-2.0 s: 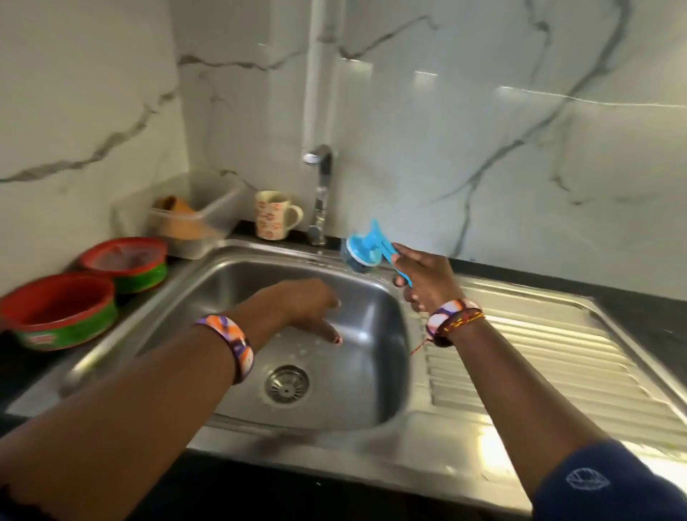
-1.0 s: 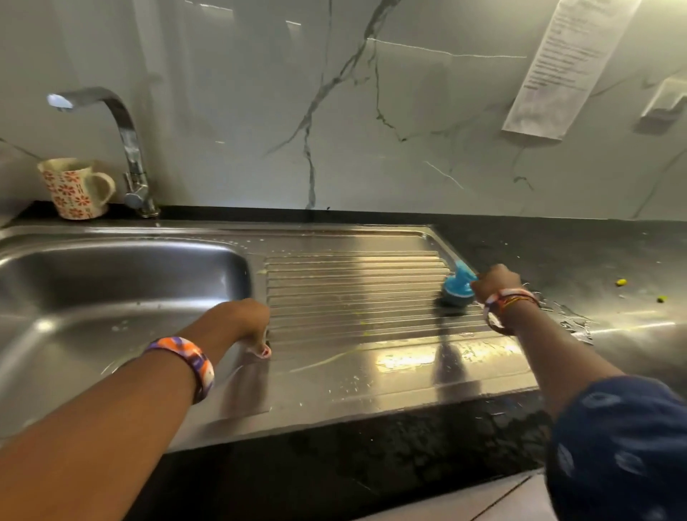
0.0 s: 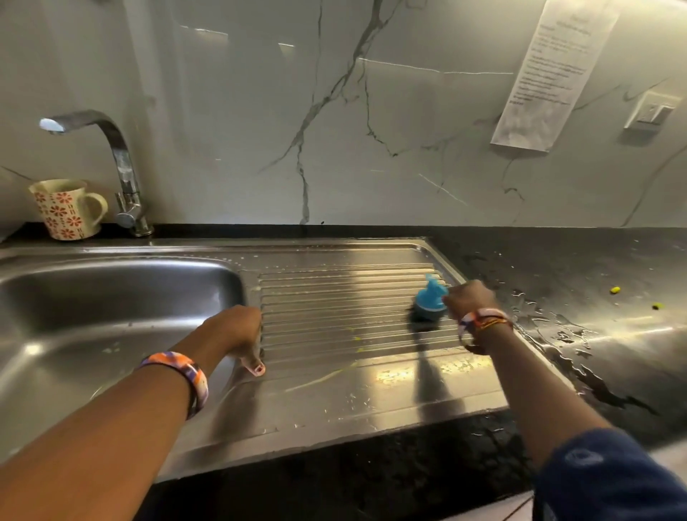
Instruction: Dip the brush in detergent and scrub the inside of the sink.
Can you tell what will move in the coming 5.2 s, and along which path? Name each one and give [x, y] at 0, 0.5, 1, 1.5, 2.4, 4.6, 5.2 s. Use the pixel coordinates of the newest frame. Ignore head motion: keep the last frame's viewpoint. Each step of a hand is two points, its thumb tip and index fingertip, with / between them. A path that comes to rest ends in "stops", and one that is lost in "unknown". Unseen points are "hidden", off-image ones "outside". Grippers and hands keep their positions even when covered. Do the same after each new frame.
blue scrub brush with handle: [433, 298] [326, 303] [431, 291] [344, 297] [310, 312] [268, 331] [464, 326]
left hand: [264, 368]/[253, 338] [265, 370]/[245, 359] [262, 371]/[236, 353] [267, 364]/[252, 335] [264, 365]/[243, 357] [258, 365]/[245, 359] [261, 355]/[255, 335]
right hand: [436, 297]/[439, 300] [344, 306]/[341, 307] [427, 296]/[437, 295] [362, 304]/[355, 297] [342, 316]/[333, 306] [304, 335]/[301, 331] [467, 323]/[470, 330]

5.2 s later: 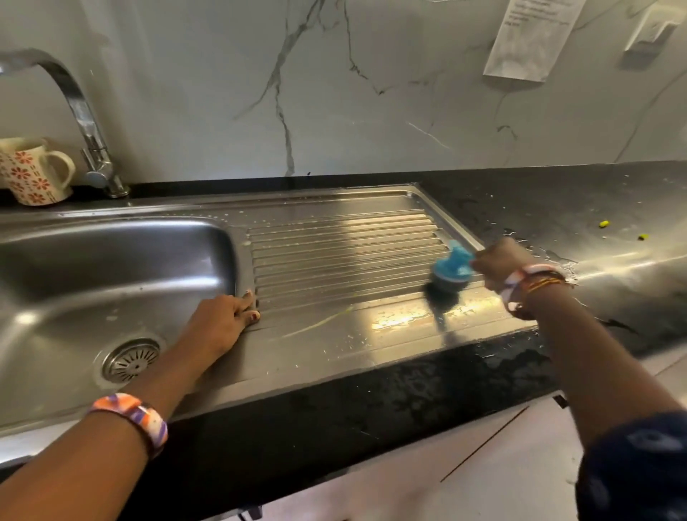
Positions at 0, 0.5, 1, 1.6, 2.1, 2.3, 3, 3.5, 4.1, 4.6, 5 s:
blue scrub brush with handle: [456, 264] [401, 275] [312, 300] [433, 281] [425, 280] [447, 278] [466, 269] [315, 290] [291, 295] [482, 261] [320, 280]
left hand: [258, 306]/[250, 288] [245, 318]/[245, 294] [242, 321]/[245, 303] [239, 321]/[243, 298] [242, 323]/[245, 299] [241, 323]/[245, 299] [244, 317]/[248, 299] [246, 316]/[243, 295] [251, 314]/[250, 293] [254, 311]/[251, 289] [254, 308]/[251, 288]
right hand: [459, 261]/[462, 268] [420, 272]/[417, 272] [313, 302]/[313, 301] [437, 278]/[437, 278] [444, 278]/[438, 278] [469, 279]/[455, 273] [473, 269]/[472, 273] [330, 285]/[326, 285] [307, 292]/[307, 291] [476, 258]/[489, 259] [346, 272]/[347, 274]

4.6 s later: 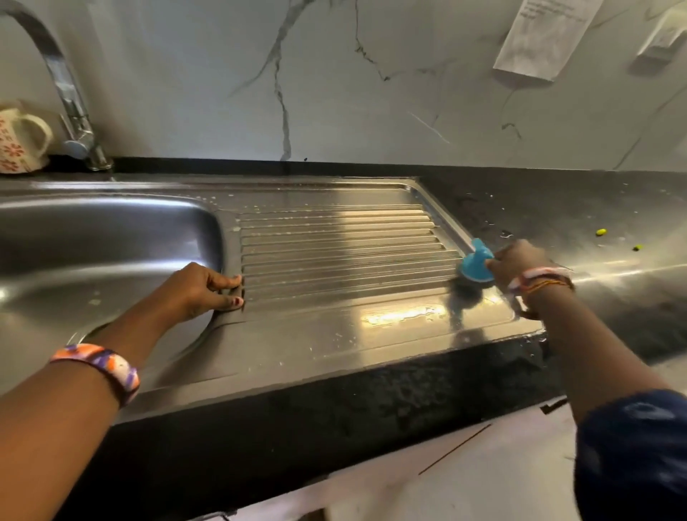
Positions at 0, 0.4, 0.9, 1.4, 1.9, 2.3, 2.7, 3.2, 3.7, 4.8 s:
blue scrub brush with handle: [479, 263] [310, 274] [328, 279] [474, 254] [363, 249] [380, 245] [367, 245] [304, 239] [448, 225] [273, 229]
left hand: [239, 301]/[238, 278] [240, 298]/[237, 276] [241, 298]/[239, 277] [245, 293]/[244, 268] [250, 291]/[234, 263] [246, 293]/[232, 257] [246, 295]/[232, 257] [244, 296]/[232, 271] [243, 296]/[230, 259] [247, 292]/[235, 254]
right hand: [473, 260]/[485, 262] [338, 267]/[339, 269] [341, 277]/[343, 273] [474, 249]/[488, 253] [377, 240]/[382, 247] [389, 236]/[398, 239] [379, 240]/[387, 245] [311, 246]/[306, 236] [451, 231]/[459, 229] [304, 228]/[296, 220]

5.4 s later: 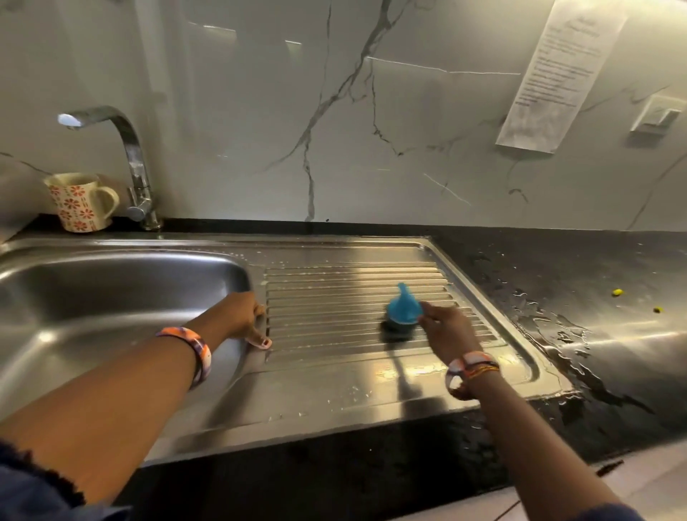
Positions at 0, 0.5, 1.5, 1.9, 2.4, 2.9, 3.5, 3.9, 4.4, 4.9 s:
blue scrub brush with handle: [405, 307] [82, 301] outside outside outside outside [309, 212] [494, 307] [429, 242] [469, 282]
left hand: [273, 342]/[261, 326] [24, 354]/[6, 324] outside outside outside outside [271, 262]/[272, 237] [385, 290]/[374, 262] [391, 304]/[362, 277] [397, 300]/[363, 288]
right hand: [408, 313]/[403, 303] [105, 300]/[97, 288] outside outside outside outside [324, 218]/[316, 214] [507, 306]/[505, 295] [432, 235]/[440, 233] [472, 268]/[475, 271]

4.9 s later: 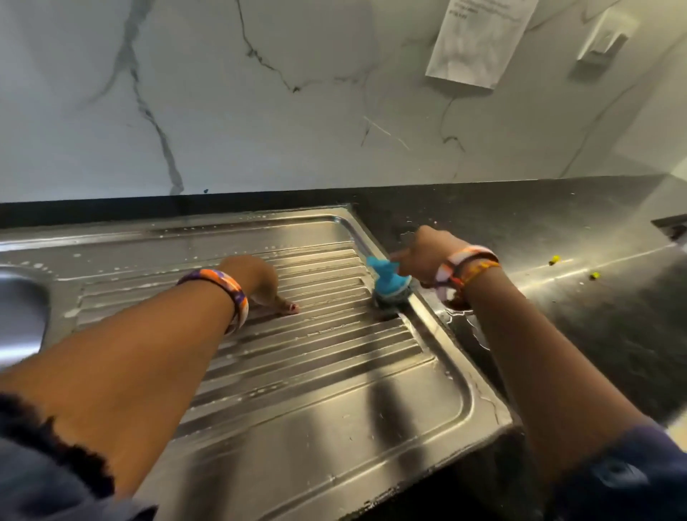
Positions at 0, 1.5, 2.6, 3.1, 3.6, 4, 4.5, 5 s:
blue scrub brush with handle: [389, 277] [348, 231] [334, 217] [455, 365] [351, 434] [439, 350] [487, 364] [358, 234]
left hand: [297, 307]/[256, 289] [298, 303]/[256, 290] [294, 304]/[256, 272] [303, 310]/[277, 306] [250, 394]/[230, 359] [254, 402]/[239, 393] [287, 393]/[275, 382] [317, 322]/[291, 300]
right hand: [391, 260]/[397, 260] [350, 218]/[362, 212] [339, 212]/[346, 203] [470, 353]/[456, 346] [381, 427]/[367, 406] [460, 346]/[450, 329] [500, 358]/[496, 342] [364, 232]/[372, 224]

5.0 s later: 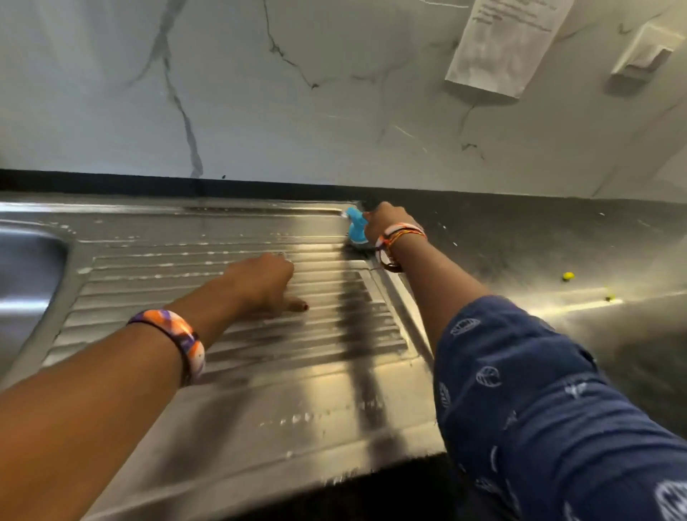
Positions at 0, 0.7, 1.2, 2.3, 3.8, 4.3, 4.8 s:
blue scrub brush with handle: [357, 226] [395, 254] [402, 429] hidden outside hidden [155, 441]
left hand: [307, 304]/[286, 282] [323, 326]/[298, 288] [153, 435]/[136, 373] unknown
right hand: [363, 223]/[373, 217] [408, 254]/[405, 250] [446, 421]/[426, 399] unknown

